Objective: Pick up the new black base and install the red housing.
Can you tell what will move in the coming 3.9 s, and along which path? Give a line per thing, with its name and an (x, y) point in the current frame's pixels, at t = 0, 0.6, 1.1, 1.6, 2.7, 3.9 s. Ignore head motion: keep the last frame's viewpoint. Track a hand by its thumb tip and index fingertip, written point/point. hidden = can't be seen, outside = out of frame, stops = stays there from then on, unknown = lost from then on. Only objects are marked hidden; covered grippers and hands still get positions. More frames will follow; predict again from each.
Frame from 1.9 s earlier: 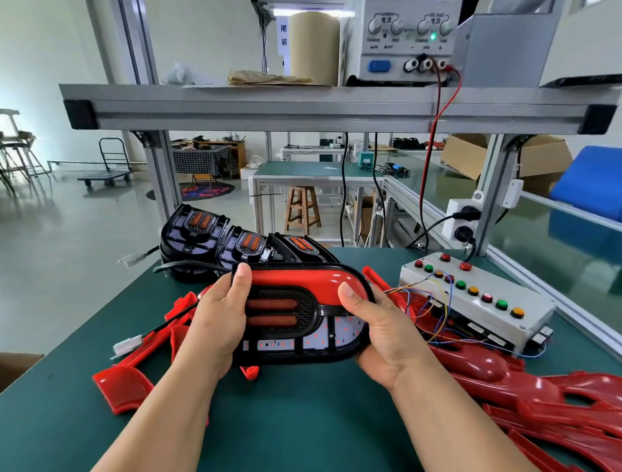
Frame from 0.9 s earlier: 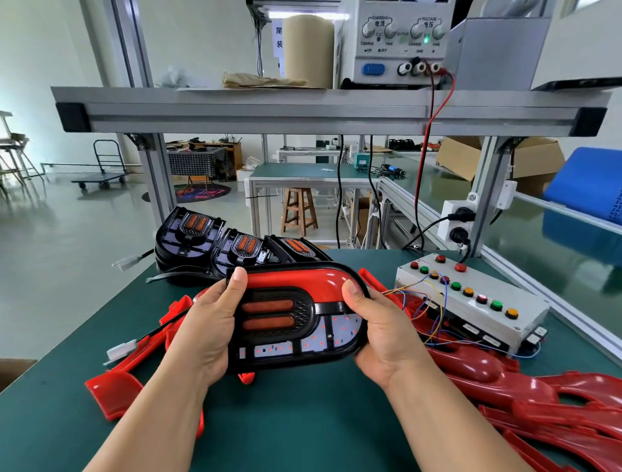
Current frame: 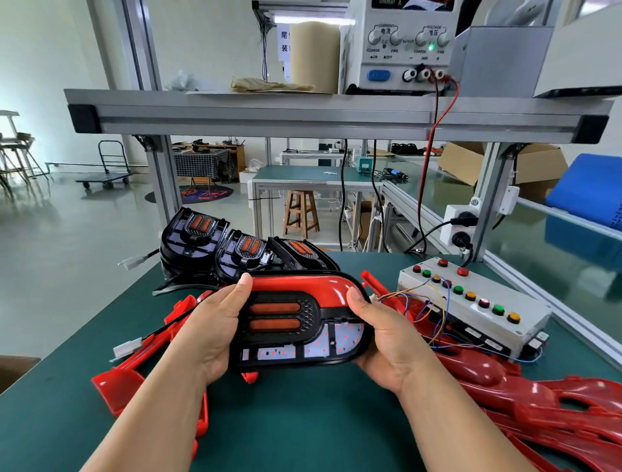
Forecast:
left hand: (250, 273)/(282, 294) (246, 268)/(273, 287) (250, 272)/(286, 297) (249, 271)/(275, 290) (252, 276)/(271, 294) (261, 285)/(284, 305)

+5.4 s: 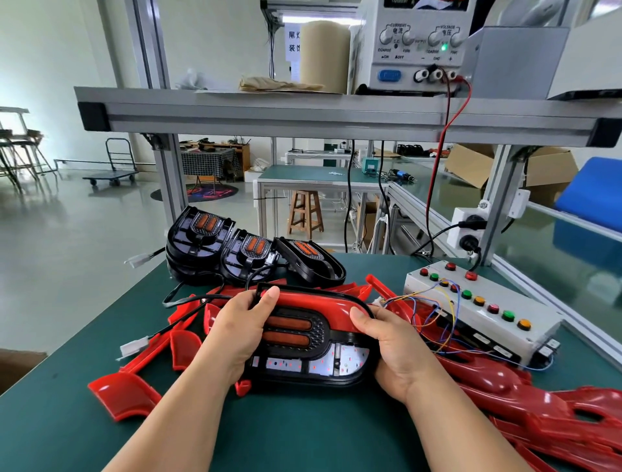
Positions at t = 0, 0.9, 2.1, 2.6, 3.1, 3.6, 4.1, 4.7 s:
red curved housing piece: hidden hidden hidden hidden hidden (314, 318) (326, 344) (330, 353)
left hand: (277, 285)/(284, 302) (263, 282)/(283, 305) (229, 338)/(204, 322) unknown
right hand: (344, 315)/(339, 310) (345, 315)/(338, 314) (373, 289)/(373, 323) (373, 237)/(389, 283) (480, 215)/(466, 248) (357, 313)/(361, 317) (358, 320)/(376, 349) (358, 330)/(378, 358)

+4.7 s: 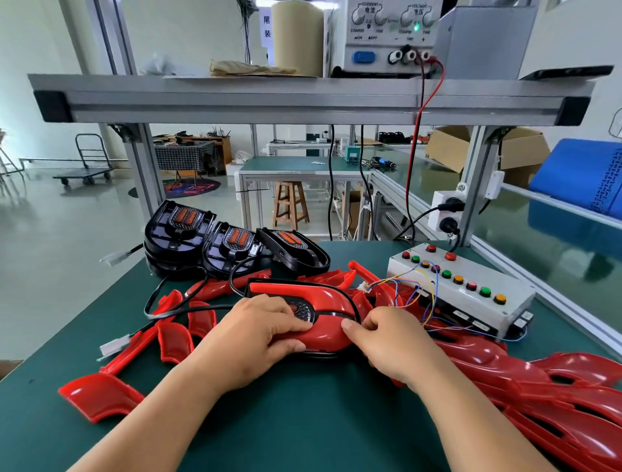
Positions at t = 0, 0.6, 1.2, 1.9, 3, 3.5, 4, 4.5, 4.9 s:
black taillight base with red trim: (301, 317) (294, 316) (292, 299) (301, 307) (292, 320) (296, 332) (299, 338) (294, 334) (299, 331)
red curved housing piece: (316, 339) (304, 340) (303, 328) (307, 338) (300, 351) (305, 361) stops
left hand: (308, 342)/(316, 320) (270, 337)/(253, 269) (276, 321)/(255, 247) (289, 306)/(265, 252) (243, 270)/(263, 283) (244, 281)/(263, 276) (246, 283)/(259, 308) (244, 280)/(256, 303) (243, 278)/(247, 312)
right hand: (343, 314)/(363, 340) (341, 308)/(359, 305) (342, 272)/(336, 293) (352, 278)/(345, 289) (337, 285)/(339, 304) (345, 289)/(342, 313) (338, 291)/(336, 307) (331, 297)/(331, 301) (339, 288)/(336, 297)

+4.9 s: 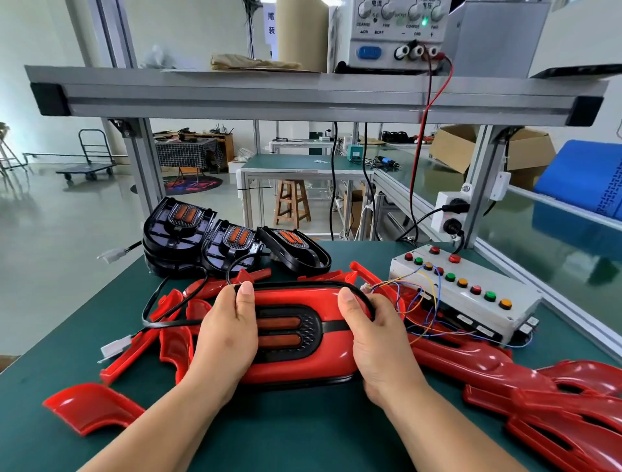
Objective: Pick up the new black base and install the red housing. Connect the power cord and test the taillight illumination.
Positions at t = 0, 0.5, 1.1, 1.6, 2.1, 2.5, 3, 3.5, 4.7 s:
black taillight base with red trim: (297, 335) (300, 349) (299, 349) (296, 349) (298, 355) stops
red curved housing piece: (304, 368) (305, 379) (304, 381) (301, 378) (301, 386) stops
black power cord with white plug: (116, 346) (116, 346) (116, 346) (116, 346) (116, 346) (116, 346) (117, 348) (87, 243) (321, 223)
white test connector with colored wires: (365, 288) (365, 288) (365, 288) (365, 288) (365, 288) (365, 288) (365, 288) (365, 288) (348, 231)
left hand: (241, 279)/(245, 313) (252, 291)/(259, 303) (258, 292)/(261, 305) (251, 287)/(262, 300) (251, 285)/(255, 307) (167, 266)/(170, 284) (128, 327)/(101, 346) (109, 250)/(107, 252) (316, 230)/(326, 227)
right hand: (340, 290)/(336, 300) (343, 297)/(342, 307) (351, 291)/(344, 308) (353, 290)/(342, 304) (349, 292)/(347, 328) (371, 267)/(367, 312) (449, 240)/(423, 290) (559, 231)/(540, 252) (360, 229)/(356, 241)

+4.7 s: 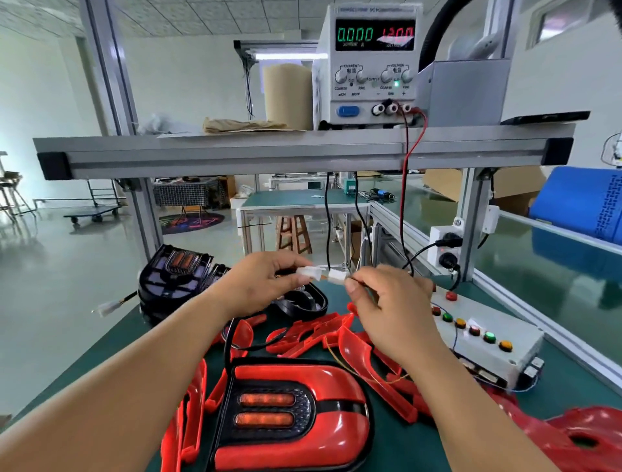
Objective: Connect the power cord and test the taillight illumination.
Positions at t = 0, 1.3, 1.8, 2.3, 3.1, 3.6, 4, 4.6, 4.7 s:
black power cord with white plug: (310, 272) (322, 294) (336, 306) stops
white test connector with colored wires: (337, 277) (334, 294) (346, 308) stops
left hand: (307, 277)/(317, 273) (326, 293)/(329, 295) (293, 277)/(301, 255) (254, 391)/(257, 318) outside/(246, 336) outside/(234, 334) outside/(242, 331) (269, 468)/(235, 325) (271, 468)/(236, 325)
right hand: (349, 276)/(346, 287) (342, 293)/(345, 310) (376, 320)/(385, 302) (370, 317)/(393, 297) (367, 316)/(394, 299) (375, 326)/(410, 308) (375, 326)/(410, 310) (372, 323)/(412, 313) (375, 324)/(419, 314)

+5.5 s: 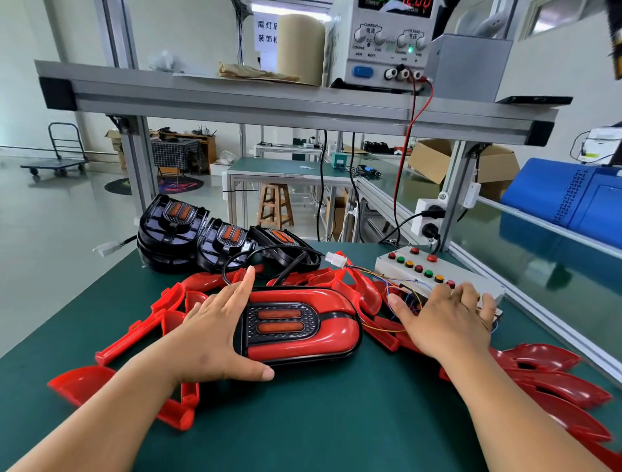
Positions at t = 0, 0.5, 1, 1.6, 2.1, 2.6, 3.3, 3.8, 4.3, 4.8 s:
right hand: (394, 294)/(440, 296) (395, 294)/(439, 297) (387, 295)/(431, 286) (381, 293)/(420, 282) unknown

